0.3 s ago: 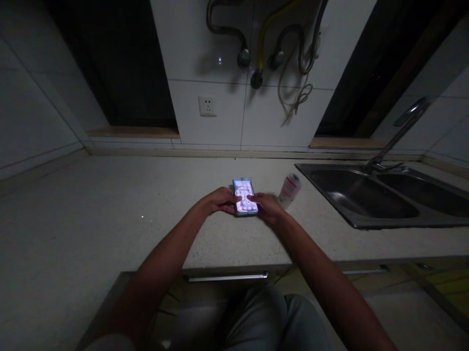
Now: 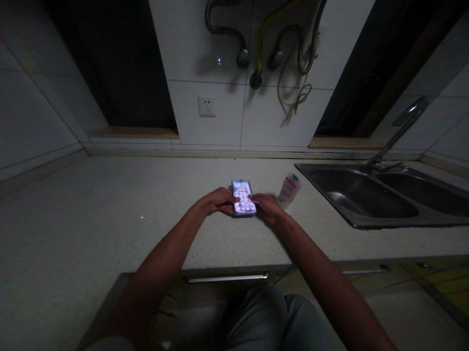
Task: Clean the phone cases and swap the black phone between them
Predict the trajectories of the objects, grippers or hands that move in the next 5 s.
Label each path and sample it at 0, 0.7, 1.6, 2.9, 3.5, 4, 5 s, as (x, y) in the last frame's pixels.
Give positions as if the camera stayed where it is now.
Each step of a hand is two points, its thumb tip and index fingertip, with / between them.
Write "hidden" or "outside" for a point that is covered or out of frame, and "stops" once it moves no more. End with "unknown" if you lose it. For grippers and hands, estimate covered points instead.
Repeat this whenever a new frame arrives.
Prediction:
black smartphone: (243, 197) (242, 197) (241, 196) (237, 203) (237, 203) (235, 201) (231, 197)
light blue phone case: (243, 200) (242, 199) (241, 198) (237, 205) (237, 205) (232, 200) (231, 199)
left hand: (240, 202)/(239, 202) (241, 203)/(241, 201) (239, 201)/(237, 201) (216, 188)/(216, 191) (229, 187)/(223, 198) (234, 190)/(232, 198) (226, 180)/(241, 189)
right hand: (245, 198)/(246, 199) (248, 197)/(245, 199) (247, 197)/(246, 195) (259, 193)/(257, 200) (252, 197)/(251, 200) (242, 198)/(242, 194) (247, 195)/(246, 196)

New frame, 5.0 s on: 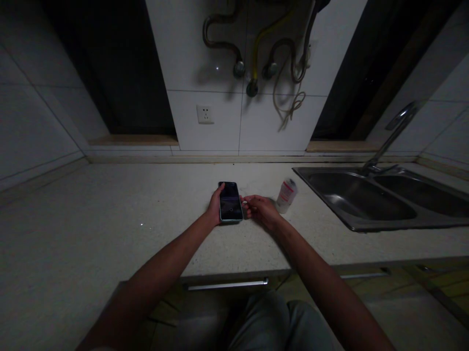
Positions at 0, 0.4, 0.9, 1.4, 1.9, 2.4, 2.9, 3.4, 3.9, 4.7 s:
black smartphone: (230, 202) (229, 200) (232, 200) (230, 205) (231, 212) (230, 216) (230, 218) (231, 219) (231, 219) (232, 214)
light blue phone case: (230, 204) (229, 202) (232, 202) (229, 207) (230, 214) (230, 218) (230, 220) (231, 221) (231, 221) (232, 216)
left hand: (224, 185)/(239, 194) (216, 182)/(239, 195) (219, 183)/(241, 193) (226, 186)/(227, 200) (233, 198)/(225, 200) (234, 201)/(223, 204) (233, 204)/(225, 205) (223, 186)/(217, 192) (226, 194)/(222, 199) (236, 194)/(226, 193)
right hand: (246, 200)/(245, 201) (245, 201)/(245, 203) (243, 200)/(245, 204) (240, 208)/(241, 209) (242, 209)/(239, 210) (242, 210)/(240, 208) (242, 210)/(239, 209) (251, 198)/(248, 197) (257, 205)/(256, 204) (240, 207)/(241, 216)

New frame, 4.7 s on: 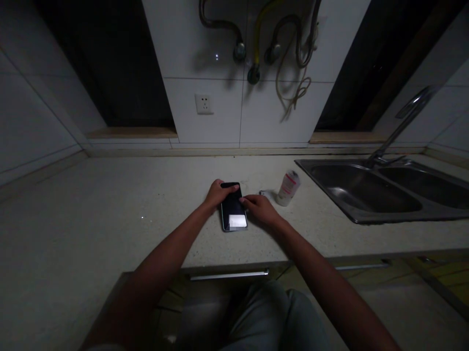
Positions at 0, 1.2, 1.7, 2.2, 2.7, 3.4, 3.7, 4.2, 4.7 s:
black smartphone: (233, 207) (230, 193) (237, 183) (232, 187) (231, 190) (217, 186) (215, 190) stops
light blue phone case: (233, 209) (233, 201) (240, 178) (235, 183) (235, 188) (248, 193) (244, 197) (240, 202) (240, 203)
right hand: (241, 200)/(242, 208) (241, 192)/(241, 203) (245, 194)/(244, 198) (241, 203)/(237, 190) (243, 202)/(238, 196) (258, 193)/(258, 189) (252, 203)/(252, 193) (248, 210)/(244, 200) (246, 207)/(245, 205)

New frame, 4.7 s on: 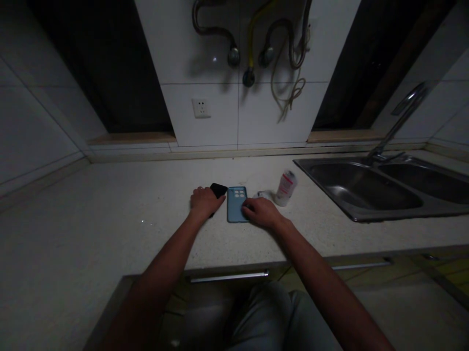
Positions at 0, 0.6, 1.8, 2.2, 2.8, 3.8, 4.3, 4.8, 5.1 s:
white and pink cleanser tube: (286, 187) (286, 187) (286, 187) (286, 187) hidden (266, 185) (270, 192) (269, 193) (277, 188)
small gray-white cleaning cloth: (265, 195) (254, 196) (247, 192) (237, 193) (239, 195) (250, 213) (248, 220) (243, 219) (249, 216)
left hand: (224, 196)/(208, 193) (226, 189)/(211, 190) (240, 188)/(239, 193) (230, 183)/(232, 186) (238, 190)/(243, 185) (262, 196)/(257, 197) (263, 201)/(259, 204) (261, 203)/(258, 205) (263, 199)/(265, 202)
right hand: (244, 208)/(244, 207) (256, 190)/(254, 191) (260, 186)/(259, 188) (260, 191)/(258, 192) unknown

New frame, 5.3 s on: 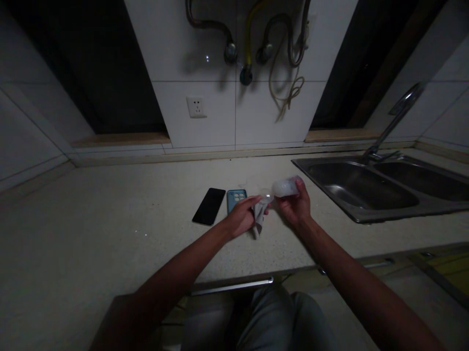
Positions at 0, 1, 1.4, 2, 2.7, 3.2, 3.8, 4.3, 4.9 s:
white and pink cleanser tube: (285, 188) (273, 195) (278, 196) (282, 191) (273, 197) (283, 191) (297, 186) stops
small gray-white cleaning cloth: (259, 218) (251, 216) (252, 216) (241, 215) (241, 217) (241, 218) (238, 205) (242, 203) (245, 189)
left hand: (262, 199)/(264, 200) (252, 205)/(254, 199) (252, 205)/(253, 200) (246, 194)/(252, 198) unknown
right hand: (296, 181)/(294, 181) (265, 199)/(268, 193) (271, 194)/(272, 192) (292, 183)/(288, 181) (264, 202)/(267, 192) (275, 192)/(278, 189) (287, 187)/(294, 186) (262, 204)/(261, 193) (253, 182)/(254, 185)

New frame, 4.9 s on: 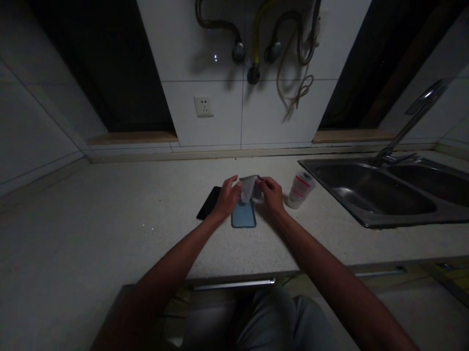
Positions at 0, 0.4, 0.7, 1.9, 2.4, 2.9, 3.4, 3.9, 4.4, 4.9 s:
light blue phone case: (243, 211) (243, 211) (240, 212) (250, 219) (242, 207) (246, 213) (246, 219) (241, 211) (245, 215) (246, 216)
small gray-white cleaning cloth: (249, 188) (259, 195) (262, 196) (243, 189) (238, 226) (253, 202) (242, 190) (240, 210) (251, 203) (239, 189)
left hand: (240, 185)/(240, 178) (238, 203)/(236, 199) (237, 202)/(236, 194) (240, 188)/(252, 190) (230, 188)/(245, 186) (237, 190)/(251, 190) (240, 191)/(247, 192) (233, 189)/(247, 189) (235, 189)/(249, 190) (237, 188)/(245, 190)
right hand: (258, 181)/(258, 184) (261, 182)/(264, 188) (263, 182)/(266, 187) (244, 202)/(235, 197) (244, 236)/(233, 233) (260, 212)/(252, 209) (244, 196)/(239, 197) (242, 223)/(237, 229) (259, 210)/(254, 212) (240, 197)/(236, 201)

